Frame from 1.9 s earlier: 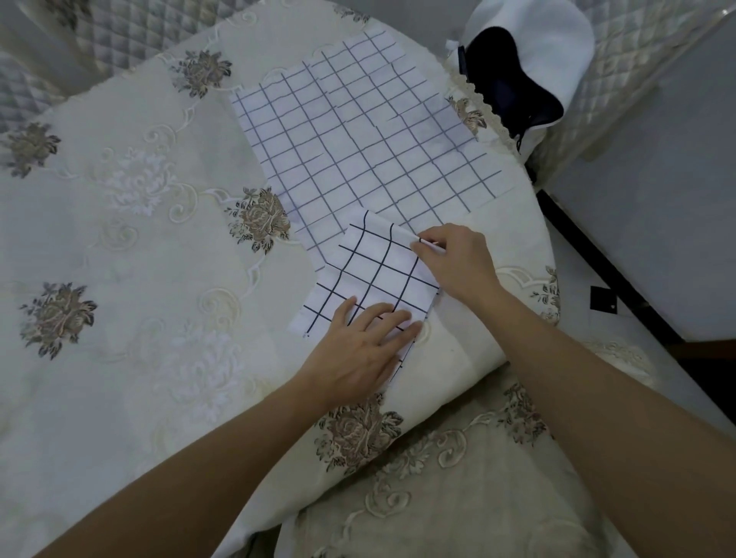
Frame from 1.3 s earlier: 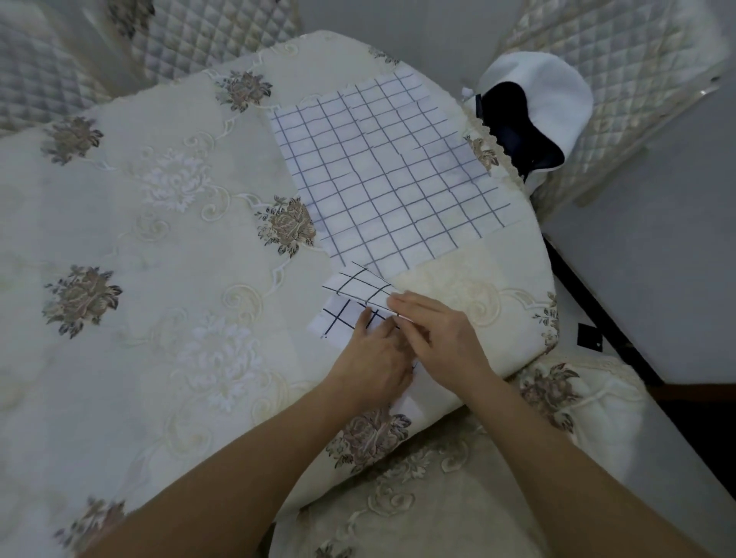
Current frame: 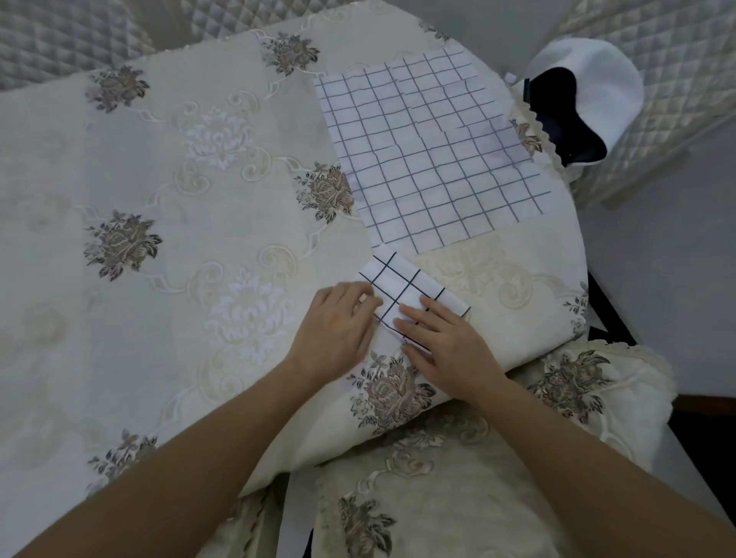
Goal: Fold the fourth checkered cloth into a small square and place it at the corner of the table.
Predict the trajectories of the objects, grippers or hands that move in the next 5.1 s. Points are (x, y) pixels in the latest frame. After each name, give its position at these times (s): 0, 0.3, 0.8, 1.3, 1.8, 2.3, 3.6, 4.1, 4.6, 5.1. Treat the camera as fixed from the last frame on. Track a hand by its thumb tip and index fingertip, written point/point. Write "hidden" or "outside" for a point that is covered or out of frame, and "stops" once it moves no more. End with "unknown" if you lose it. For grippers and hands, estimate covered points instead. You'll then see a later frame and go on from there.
white checkered cloth: (412, 299) (422, 303) (418, 295) (420, 300) (416, 295) (420, 303) (415, 299) (413, 297) (406, 278) (416, 295)
left hand: (369, 317)/(374, 302) (415, 293)/(431, 268) (415, 299)/(429, 260) (406, 293)/(415, 252) (405, 293)/(416, 254) (406, 295)/(416, 256) (384, 321)/(384, 328) (384, 322)/(385, 327) (361, 316)/(396, 300) (360, 303)/(381, 330)
right hand: (405, 343)/(399, 322) (408, 337)/(400, 317) (393, 296)/(426, 261) (418, 304)/(458, 275) (385, 294)/(427, 266) (413, 323)/(457, 292) (420, 267)/(431, 267) (419, 267)/(422, 276) (423, 242)/(412, 250) (436, 244)/(448, 274)

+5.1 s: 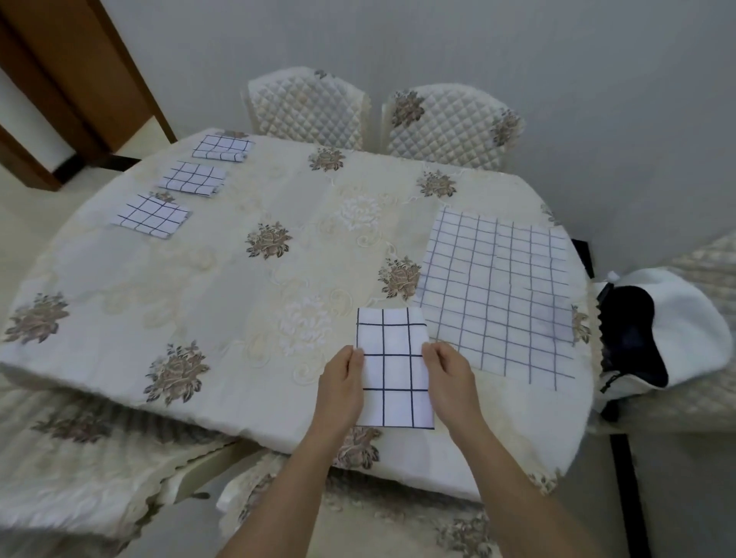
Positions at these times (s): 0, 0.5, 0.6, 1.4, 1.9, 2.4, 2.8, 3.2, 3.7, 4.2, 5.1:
white checkered cloth: (394, 367) (363, 384) (355, 395) outside outside outside outside outside outside outside outside
left hand: (357, 348)/(361, 374) (349, 358)/(351, 389) (341, 363)/(344, 394) outside outside outside outside outside outside outside (75, 217)/(68, 223)
right hand: (426, 344)/(422, 368) (424, 355)/(418, 378) (417, 357)/(412, 382) outside outside outside outside outside outside outside (63, 251)/(49, 256)

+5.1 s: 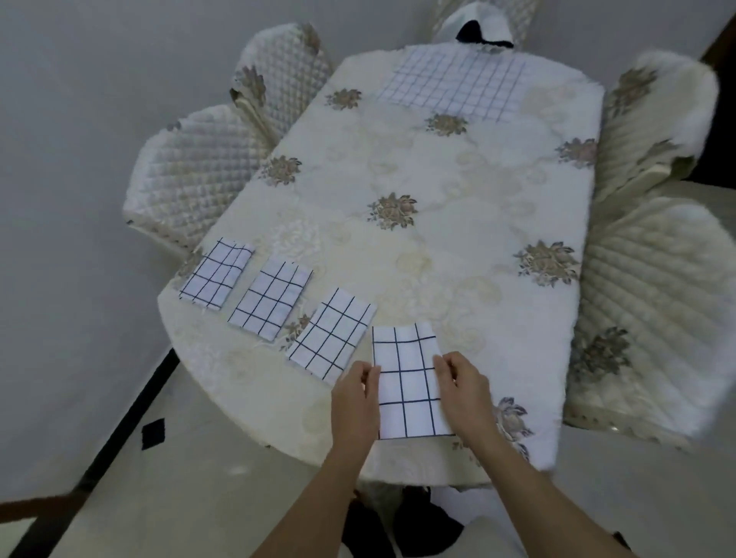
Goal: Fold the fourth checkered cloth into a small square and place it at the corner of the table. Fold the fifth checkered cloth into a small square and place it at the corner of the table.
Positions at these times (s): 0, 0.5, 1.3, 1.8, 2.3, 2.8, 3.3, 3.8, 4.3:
white checkered cloth: (408, 380) (396, 327) (372, 328) (247, 282) (247, 282) hidden hidden hidden hidden
left hand: (374, 368)/(378, 381) (381, 350)/(376, 363) (376, 353)/(373, 350) (392, 286)/(395, 265) (409, 189)/(412, 154) (596, 265)/(611, 224) outside outside outside
right hand: (438, 359)/(441, 383) (435, 364)/(435, 384) (437, 372)/(437, 382) (441, 285)/(452, 280) (437, 192)/(456, 167) (635, 290)/(672, 274) outside outside outside

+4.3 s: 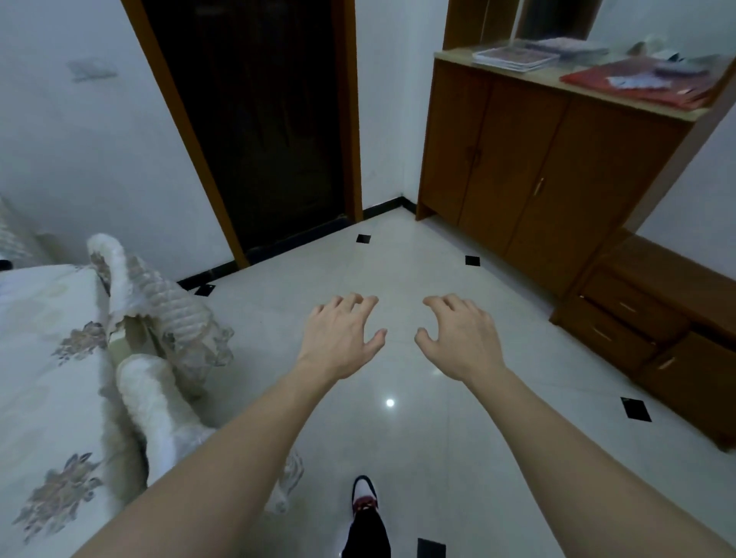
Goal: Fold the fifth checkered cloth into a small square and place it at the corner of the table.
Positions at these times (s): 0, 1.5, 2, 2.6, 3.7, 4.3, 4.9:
left hand: (384, 328)/(372, 296) (231, 156)/(214, 152) (123, 176)/(101, 177) (9, 222)/outside outside outside (13, 324)/outside
right hand: (420, 328)/(428, 302) (253, 154)/(247, 150) (150, 173)/(140, 171) (42, 212)/(30, 214) outside (7, 301)/outside (36, 288)/(7, 296)

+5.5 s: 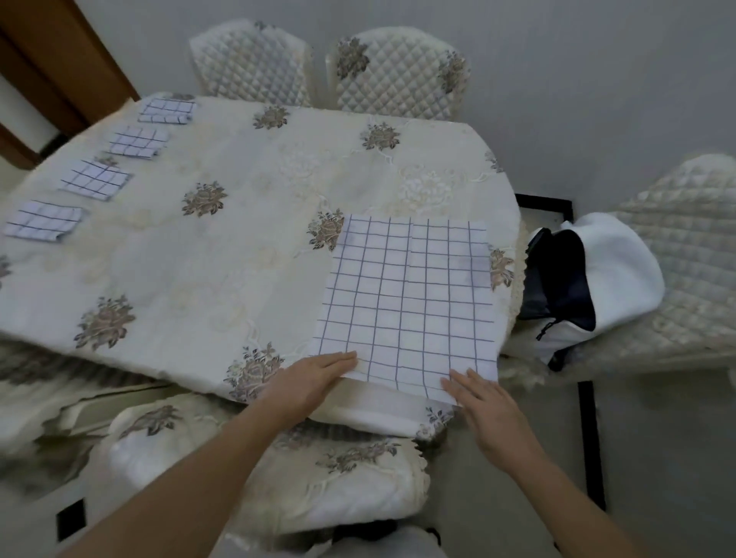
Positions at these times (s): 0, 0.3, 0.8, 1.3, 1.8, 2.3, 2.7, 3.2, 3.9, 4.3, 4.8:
white checkered cloth: (409, 299) (405, 333) (392, 335) (395, 317) (389, 307) (387, 314) (388, 317) (385, 311) (387, 313) (385, 314) (384, 323)
left hand: (341, 376)/(355, 360) (337, 413)/(349, 395) (338, 307)/(341, 304) (344, 262)/(346, 265) (374, 326)/(374, 300) (354, 336)/(347, 306) (365, 287)/(356, 262) (355, 307)/(347, 277) (334, 325)/(325, 294) (351, 309)/(347, 287) (455, 310)/(473, 301)
right hand: (464, 409)/(446, 383) (459, 438)/(437, 404) (457, 323)/(441, 312) (438, 265)/(436, 258) (403, 327)/(408, 300) (424, 331)/(449, 304) (393, 278)/(412, 257) (402, 296)/(426, 267) (439, 328)/(468, 298) (458, 319)/(483, 298) (457, 338)/(476, 331)

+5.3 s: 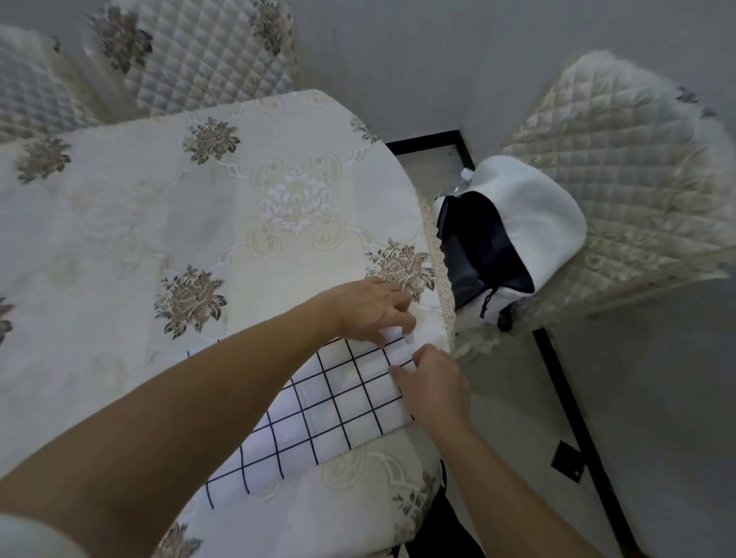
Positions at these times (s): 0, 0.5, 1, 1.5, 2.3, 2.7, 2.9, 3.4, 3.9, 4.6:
white checkered cloth: (308, 397) (328, 389) (299, 355) (285, 326) (277, 363) (281, 370) (284, 368) (290, 368) stops
left hand: (383, 345)/(407, 329) (368, 288)/(376, 277) (272, 258)/(269, 261) (223, 245)/(224, 254) (219, 396)/(229, 362) (242, 418)/(251, 390) (326, 443)/(332, 417) (352, 434)/(346, 386) (352, 438)/(349, 391) (296, 366)/(281, 330)
right hand: (394, 363)/(412, 368) (399, 296)/(405, 288) (332, 235)/(331, 244) (286, 219)/(290, 220) (322, 335)/(318, 329) (338, 352)/(331, 347) (337, 351)/(333, 345) (343, 344)/(339, 340) (357, 385)/(349, 377) (353, 394)/(348, 387)

